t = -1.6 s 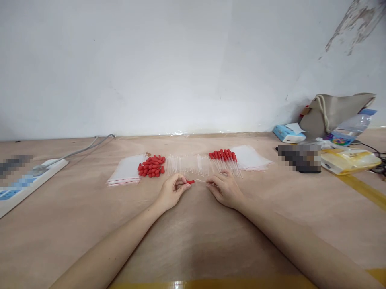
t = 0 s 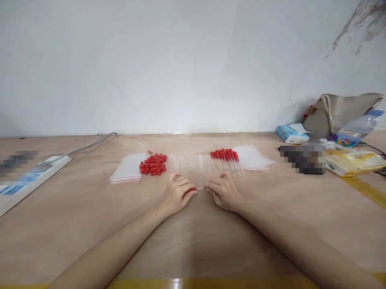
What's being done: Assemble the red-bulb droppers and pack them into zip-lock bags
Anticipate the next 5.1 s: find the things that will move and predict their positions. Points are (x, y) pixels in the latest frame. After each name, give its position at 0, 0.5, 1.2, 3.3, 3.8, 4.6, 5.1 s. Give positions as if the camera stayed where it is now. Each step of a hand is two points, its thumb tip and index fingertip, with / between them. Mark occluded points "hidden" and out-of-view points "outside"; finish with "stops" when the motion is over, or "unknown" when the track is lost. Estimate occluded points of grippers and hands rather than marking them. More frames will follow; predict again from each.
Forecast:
red rubber bulb: (193, 189) (195, 181) hidden hidden hidden hidden hidden
clear dropper tube: (201, 189) (205, 182) hidden hidden hidden hidden hidden
red rubber bulb: hidden hidden hidden (163, 157) (189, 181) (195, 191) (194, 193)
left hand: (196, 191)/(196, 191) (192, 186)/(194, 177) (191, 186)/(193, 183) (170, 155)/(170, 154) (192, 183)/(189, 179) (197, 191)/(199, 191) (198, 195)/(199, 195)
right hand: (209, 188)/(205, 189) (212, 181)/(211, 183) (217, 159)/(221, 165) (210, 184)/(210, 186) (212, 182)/(206, 179) (211, 187)/(203, 187) (208, 191)/(205, 193)

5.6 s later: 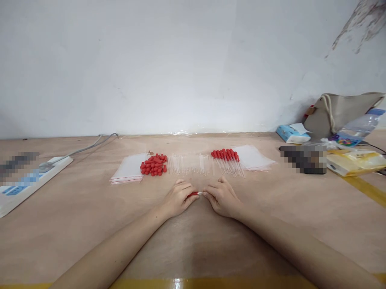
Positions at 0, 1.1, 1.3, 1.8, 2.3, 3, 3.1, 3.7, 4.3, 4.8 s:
red rubber bulb: hidden hidden hidden hidden hidden (164, 153) (164, 152) (190, 185) (192, 185) (192, 191)
clear dropper tube: hidden hidden hidden hidden (208, 183) (207, 183) (207, 182) (207, 182) (203, 186) (203, 189)
left hand: (199, 196)/(198, 195) (192, 188)/(194, 186) (192, 188)/(194, 186) (192, 188)/(194, 185) (166, 160)/(165, 158) (168, 157)/(166, 156) (168, 154)/(165, 152) (194, 187)/(192, 183) (196, 187)/(197, 187) (199, 192)/(199, 192)
right hand: (205, 192)/(204, 196) (220, 159)/(221, 161) (217, 159)/(218, 161) (215, 162)/(217, 163) (218, 185)/(213, 179) (215, 186)/(210, 180) (216, 185)/(210, 179) (214, 184)/(211, 184) (211, 188)/(208, 189) (210, 189)/(206, 190)

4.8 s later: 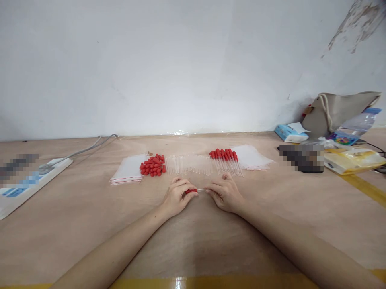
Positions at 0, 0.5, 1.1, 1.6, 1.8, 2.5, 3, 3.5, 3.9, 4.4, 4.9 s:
red rubber bulb: (191, 191) (190, 187) (207, 153) stops
clear dropper tube: (202, 189) (200, 188) (210, 160) (209, 160) (209, 160) hidden hidden hidden hidden hidden hidden
clear dropper tube: hidden hidden hidden hidden hidden hidden hidden hidden (204, 175) (204, 191) (202, 192)
left hand: (197, 192)/(198, 192) (196, 190)/(195, 187) (192, 187)/(192, 184) (193, 187)/(192, 186) (192, 188)/(193, 186) (192, 189)/(193, 187) (193, 189)/(193, 187) (193, 189)/(193, 187) (171, 173)/(170, 173) (168, 170)/(168, 170) (192, 193)/(191, 185)
right hand: (209, 189)/(204, 190) (206, 189)/(205, 191) (211, 159)/(214, 166) (210, 159)/(215, 165) (210, 160)/(214, 165) (213, 162)/(215, 167) (211, 164)/(214, 167) (210, 156)/(211, 164) (214, 177)/(215, 181) (215, 193)/(214, 190) (209, 193)/(212, 192)

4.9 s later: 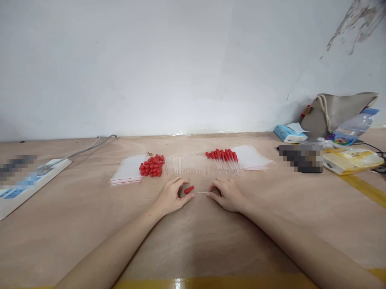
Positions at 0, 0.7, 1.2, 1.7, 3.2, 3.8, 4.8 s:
left hand: (192, 194)/(191, 185) (192, 189)/(194, 188) (194, 191)/(196, 192) (196, 197)/(197, 197) (192, 193)/(195, 189) (187, 186)/(189, 185) (164, 153)/(159, 157)
right hand: (209, 193)/(212, 193) (210, 188)/(210, 191) (211, 186)/(208, 188) (209, 192)/(209, 197) (210, 162)/(213, 165) (210, 167)/(211, 170) (203, 189)/(208, 190)

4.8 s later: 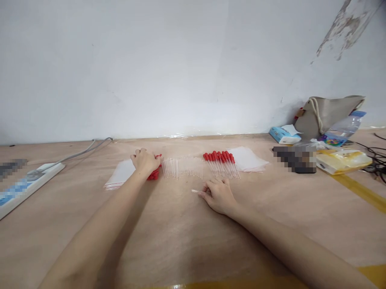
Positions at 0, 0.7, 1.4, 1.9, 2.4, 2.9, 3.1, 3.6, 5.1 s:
red rubber bulb: hidden (187, 192) hidden hidden (189, 190) (188, 191) (191, 195) (189, 198) (202, 158)
clear dropper tube: (198, 192) (203, 185) (203, 186) (203, 185) (200, 187) (199, 191) (200, 193) (197, 195) (205, 165)
left hand: (161, 156)/(156, 160) (185, 195)/(183, 195) (155, 164)/(158, 162) (153, 163)/(156, 158) (191, 191)/(194, 191) (192, 192)/(193, 192) (194, 196)/(195, 197) (196, 198)/(194, 199) (186, 193)/(189, 189)
right hand: (200, 192)/(206, 193) (207, 186)/(210, 188) (207, 187)/(210, 189) (207, 186)/(210, 188) (206, 189)/(205, 189) (204, 192)/(203, 193) (204, 192)/(202, 194) (199, 194)/(198, 198) (205, 167)/(207, 171)

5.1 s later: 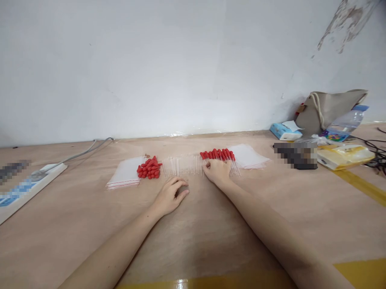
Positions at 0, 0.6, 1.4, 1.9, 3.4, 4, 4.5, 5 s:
red rubber bulb: hidden hidden hidden hidden (187, 186) (189, 192) (190, 195) (211, 155)
clear dropper tube: hidden hidden (205, 185) (205, 185) (198, 187) (199, 191) (199, 194) (216, 162)
left hand: (187, 191)/(190, 186) (187, 190)/(190, 186) (152, 162)/(150, 160) (149, 160)/(149, 160) (189, 188)/(191, 187) (193, 194)/(195, 195) (195, 197)/(196, 198) (186, 193)/(190, 190)
right hand: (206, 165)/(207, 169) (205, 160)/(207, 166) (213, 187)/(215, 188) (213, 187)/(215, 188) (205, 191)/(203, 191) (208, 190)/(204, 192) (205, 192)/(205, 196) (217, 160)/(218, 166)

